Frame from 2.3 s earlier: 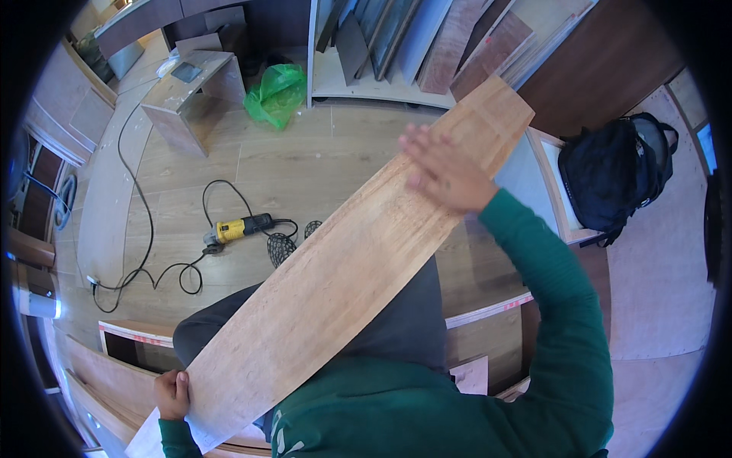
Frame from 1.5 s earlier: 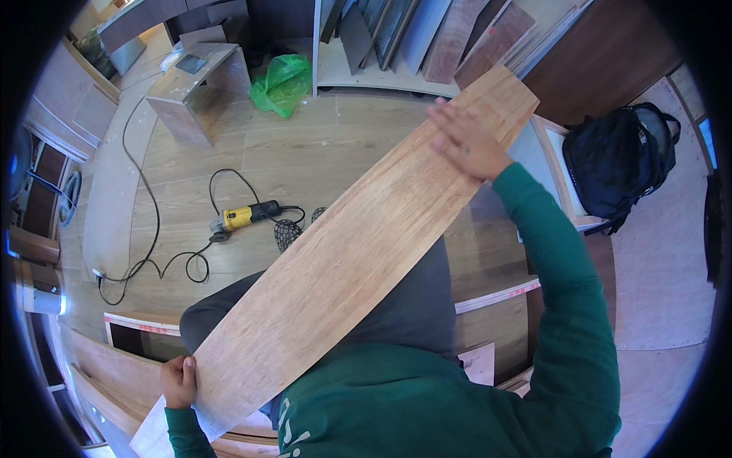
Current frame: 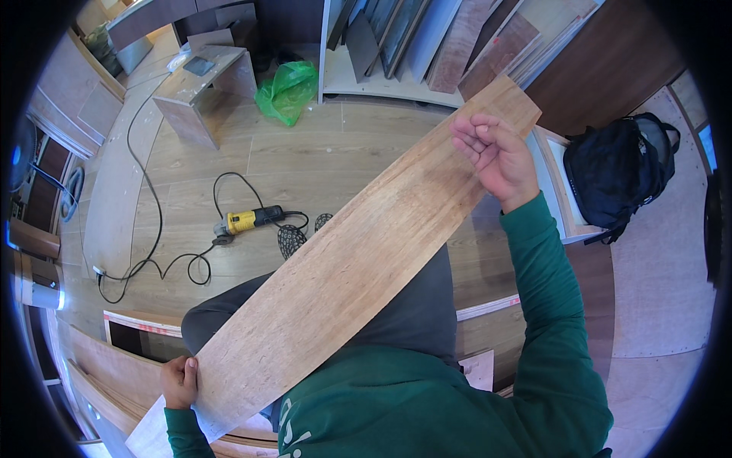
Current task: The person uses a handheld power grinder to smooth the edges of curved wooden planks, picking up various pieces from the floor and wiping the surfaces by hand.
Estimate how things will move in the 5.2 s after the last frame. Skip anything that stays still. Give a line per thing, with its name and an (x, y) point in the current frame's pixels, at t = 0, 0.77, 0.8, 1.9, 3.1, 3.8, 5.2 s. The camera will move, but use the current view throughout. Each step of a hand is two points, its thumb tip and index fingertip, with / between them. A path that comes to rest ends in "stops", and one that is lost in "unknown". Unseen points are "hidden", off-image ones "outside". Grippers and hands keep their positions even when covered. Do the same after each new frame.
long plywood plank with drilled holes: (326, 284) (327, 280) (327, 281) (326, 291) (259, 355) (249, 360) (292, 327)
left hand: (192, 358)/(189, 373) (190, 357)/(187, 373) (190, 357)/(187, 373) (190, 355)/(189, 371) (239, 417)/(215, 400) (185, 440)/(177, 406) (187, 339)/(170, 317)
right hand: (487, 125)/(475, 117) (475, 191)/(494, 163) (480, 187)/(499, 161) (447, 237)/(447, 251) (503, 150)/(485, 147) (514, 137)/(496, 130) (556, 171)/(565, 165)

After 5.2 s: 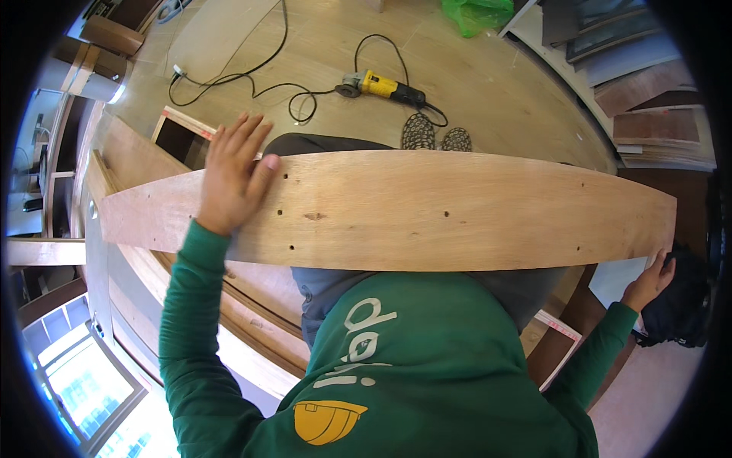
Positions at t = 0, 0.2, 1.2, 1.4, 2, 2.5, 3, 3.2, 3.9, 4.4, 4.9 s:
long plywood plank with drilled holes: (366, 211) (375, 211) (350, 209) (350, 208) (349, 208) (345, 209) (403, 210) (414, 210) (457, 210) (483, 210) (482, 211)
left hand: (279, 160)/(268, 127) (363, 231)/(339, 165) (340, 281)/(313, 229) (309, 282)/(277, 239) (320, 285)/(300, 242) (302, 210)/(278, 157) (418, 230)/(421, 164) (438, 234)/(445, 168) unknown
right hand: (663, 251)/(668, 253) (669, 212)/(676, 201) (574, 164)/(574, 148) (574, 162)/(575, 147) (574, 161)/(575, 148) (572, 164)/(574, 152) (482, 221)/(505, 159) (483, 230)/(502, 169) (585, 216)/(605, 185) (640, 209)/(652, 202) (667, 220)/(672, 228)

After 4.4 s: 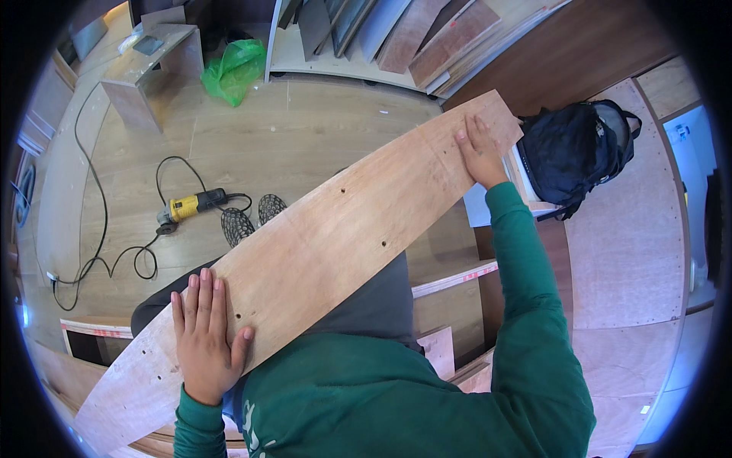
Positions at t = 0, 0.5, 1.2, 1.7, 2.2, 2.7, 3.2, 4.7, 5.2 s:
long plywood plank with drilled holes: (277, 281) (278, 281) (278, 280) (278, 280) (277, 281) (276, 281) (277, 281) (207, 330) (209, 326)
left hand: (248, 327)/(214, 281) (249, 330)/(214, 284) (250, 330)/(216, 284) (252, 329)/(216, 283) (252, 330)/(217, 281) (253, 329)/(218, 280) (251, 330)/(218, 281) (130, 377)/(105, 363) (100, 395)/(88, 392)
right hand: (459, 134)/(470, 116) (503, 112)/(515, 113) (450, 114)/(464, 94) (454, 117)/(468, 100) (432, 150)/(447, 117) (425, 171)/(434, 133) (438, 179)/(458, 150) (325, 215)/(314, 170) (328, 212)/(318, 168)

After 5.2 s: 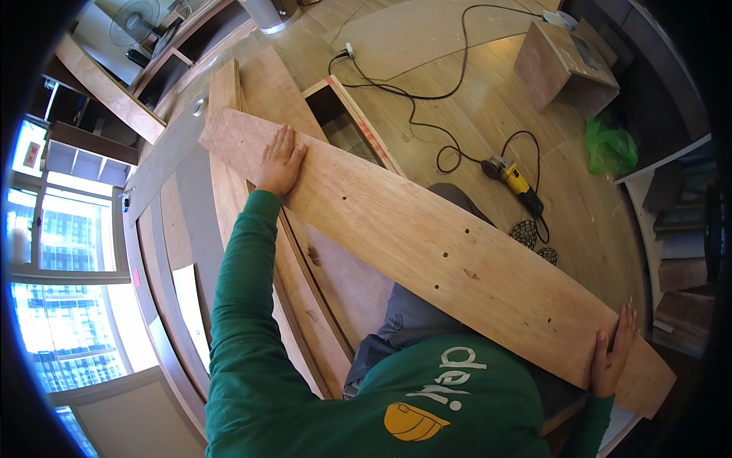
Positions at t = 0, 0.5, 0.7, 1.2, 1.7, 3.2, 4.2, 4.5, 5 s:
long plywood plank with drilled holes: (457, 261) (456, 259) (455, 258) (452, 255) (455, 253) (453, 248) (453, 252) (453, 253) (446, 235)
left hand: (301, 146)/(288, 127) (279, 148)/(263, 137) (286, 160)/(271, 144) (294, 195)/(275, 179) (268, 201)/(255, 191) (236, 273)/(243, 288) (296, 230)/(331, 226) (312, 210)/(336, 202) (346, 205)/(353, 192)

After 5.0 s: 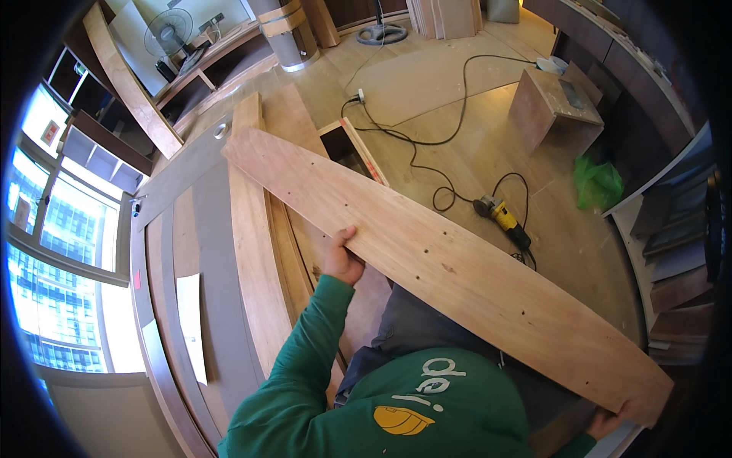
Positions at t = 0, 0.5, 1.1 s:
long plywood plank with drilled holes: (438, 258) (455, 216) (476, 187)
left hand: (352, 226)/(358, 217) (299, 144)/(310, 141) (495, 296)/(503, 272)
right hand: (628, 403)/(627, 393) (624, 374)/(625, 346) (668, 370)/(671, 337)

